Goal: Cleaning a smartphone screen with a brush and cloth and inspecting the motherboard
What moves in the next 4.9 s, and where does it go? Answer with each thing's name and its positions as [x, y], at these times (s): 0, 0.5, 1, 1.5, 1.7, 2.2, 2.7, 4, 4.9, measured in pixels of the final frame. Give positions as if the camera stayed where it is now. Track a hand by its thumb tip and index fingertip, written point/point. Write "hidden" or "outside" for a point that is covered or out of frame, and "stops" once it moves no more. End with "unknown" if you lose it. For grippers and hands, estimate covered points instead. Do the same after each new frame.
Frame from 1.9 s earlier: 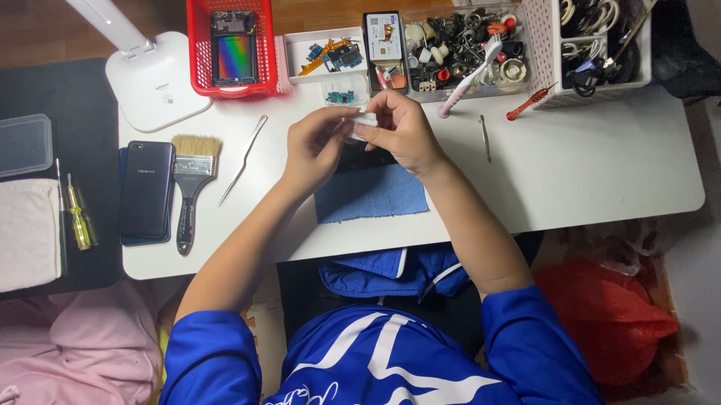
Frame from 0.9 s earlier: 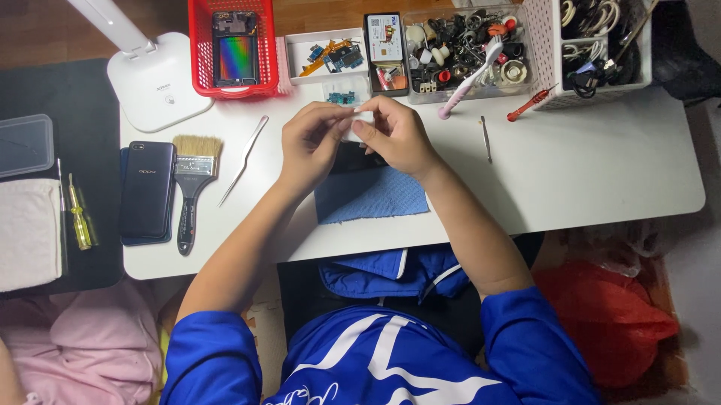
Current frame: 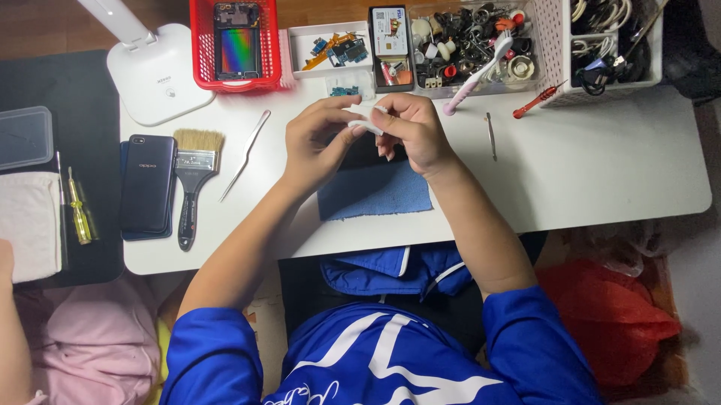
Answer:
left hand: [363, 125]/[358, 117] [357, 116]/[356, 106] [356, 123]/[360, 107] [360, 125]/[355, 120] [355, 117]/[353, 134] [359, 121]/[346, 144] [354, 134]/[335, 148] [355, 125]/[359, 116] [360, 133]/[356, 133]
right hand: [370, 110]/[373, 123] [364, 110]/[366, 136] [370, 105]/[383, 138] [370, 104]/[381, 137] [370, 101]/[376, 134] [350, 130]/[380, 141] [342, 139]/[377, 144] [368, 102]/[389, 136] [365, 110]/[386, 138]

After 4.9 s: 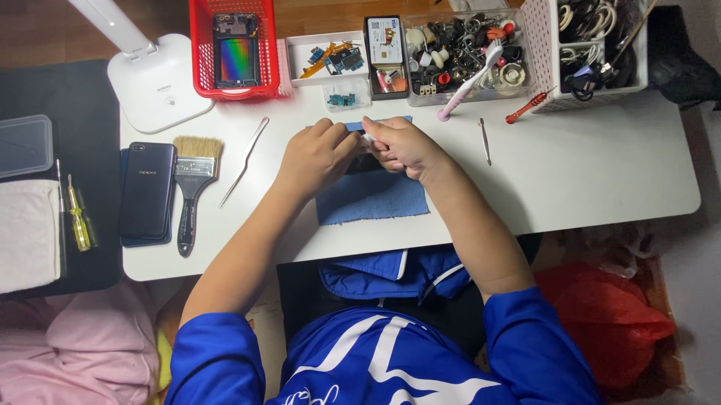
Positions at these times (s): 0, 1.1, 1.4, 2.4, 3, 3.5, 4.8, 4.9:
small white cleaning wipe: [367, 138] [357, 125] [356, 127] [356, 124] [355, 122] [355, 124] [356, 131] [359, 136]
left hand: [357, 140]/[353, 140] [355, 123]/[354, 150] [356, 124]/[352, 151] [363, 132]/[357, 114] [351, 131]/[353, 125] [360, 132]/[352, 111] [352, 125]/[340, 101] [344, 119]/[335, 98]
right hand: [361, 117]/[382, 145] [356, 119]/[375, 144] [354, 125]/[381, 146] [368, 105]/[375, 135] [361, 116]/[361, 105] [363, 120]/[365, 112] [364, 132]/[359, 119] [365, 137]/[361, 125]

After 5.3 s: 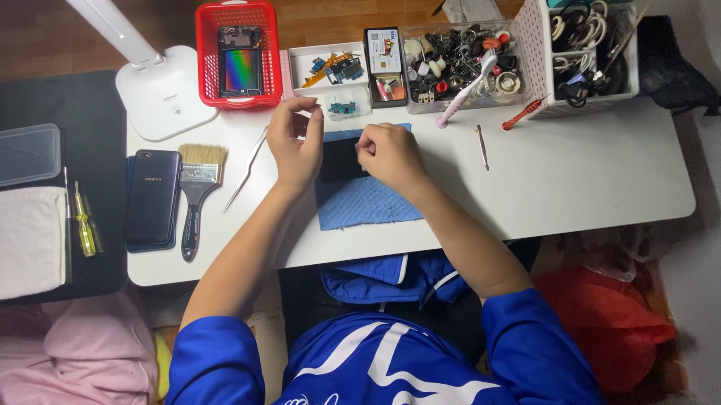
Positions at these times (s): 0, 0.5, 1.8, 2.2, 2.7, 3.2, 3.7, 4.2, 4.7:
small white cleaning wipe: [358, 149] [343, 150] [364, 144] [335, 154] [334, 162] [322, 178] [319, 170] [332, 145] [342, 140]
left hand: [318, 108]/[313, 102] [314, 113]/[322, 110] [252, 91]/[294, 108] [254, 91]/[295, 108] [254, 90]/[296, 107] [257, 90]/[297, 108] stops
right hand: [364, 146]/[364, 148] [351, 149]/[351, 150] [371, 141]/[366, 138] [347, 148]/[340, 155] [337, 160]/[338, 162] [320, 176]/[326, 176] [320, 169]/[325, 169] [334, 146]/[336, 146] [344, 142]/[346, 142]

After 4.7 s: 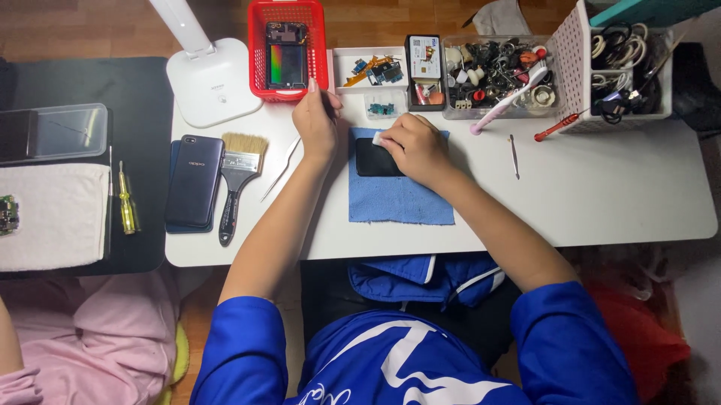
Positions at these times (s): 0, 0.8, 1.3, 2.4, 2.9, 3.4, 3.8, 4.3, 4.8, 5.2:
small white cleaning wipe: [379, 138] [409, 153] [417, 138] [430, 167] [399, 139] [358, 145] [362, 169] [373, 146] [386, 163] [381, 141]
right hand: [381, 140]/[383, 140] [410, 154]/[413, 157] [420, 139]/[424, 140] [434, 165]/[433, 170] [403, 137]/[404, 146] [360, 143]/[360, 148] [366, 167]/[365, 171] [375, 147]/[376, 150] [388, 163]/[386, 164] [384, 142]/[383, 142]

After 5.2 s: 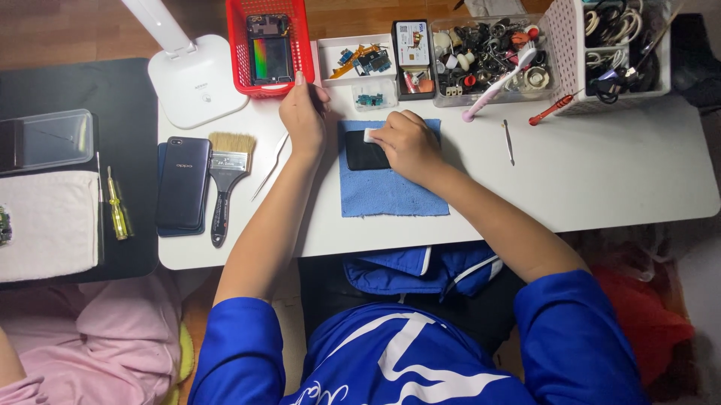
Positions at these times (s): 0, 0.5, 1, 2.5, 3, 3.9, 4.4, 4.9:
small white cleaning wipe: [371, 135] [392, 159] [417, 137] [374, 162] [404, 148] [425, 125] [366, 132] [369, 143]
left hand: [297, 77]/[325, 99] [298, 78]/[326, 100] [297, 78]/[326, 99] [303, 77]/[331, 101] [320, 78]/[344, 114] [333, 81]/[352, 119] stops
right hand: [373, 136]/[372, 136] [399, 158]/[391, 158] [422, 139]/[420, 137] [377, 161]/[374, 163] [411, 150]/[408, 150] [432, 129]/[433, 138] [371, 138]/[375, 146] [372, 144]/[373, 149]

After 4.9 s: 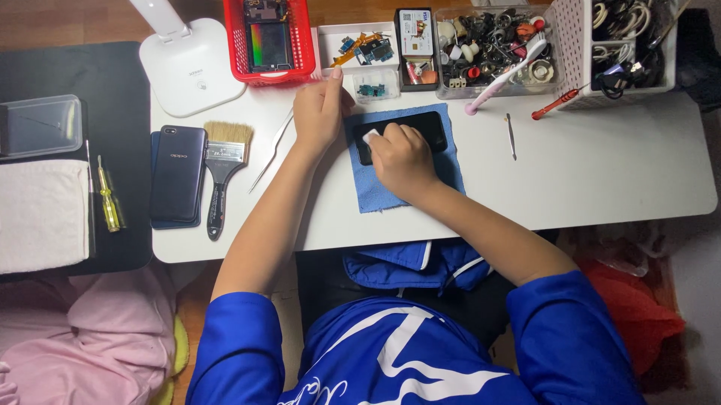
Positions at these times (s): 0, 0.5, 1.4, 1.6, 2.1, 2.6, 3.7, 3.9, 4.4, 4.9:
small white cleaning wipe: [371, 136] [435, 123] [359, 152] [365, 162] [369, 119] [383, 147] [406, 135] [410, 147] [416, 123] [430, 130]
right hand: [374, 137]/[375, 142] [437, 127]/[435, 124] [374, 149]/[359, 156] [373, 158]/[363, 163] [370, 120]/[368, 121] [389, 144]/[383, 148] [412, 135]/[406, 136] [417, 146]/[409, 148] [422, 124]/[418, 124] [434, 130]/[431, 130]

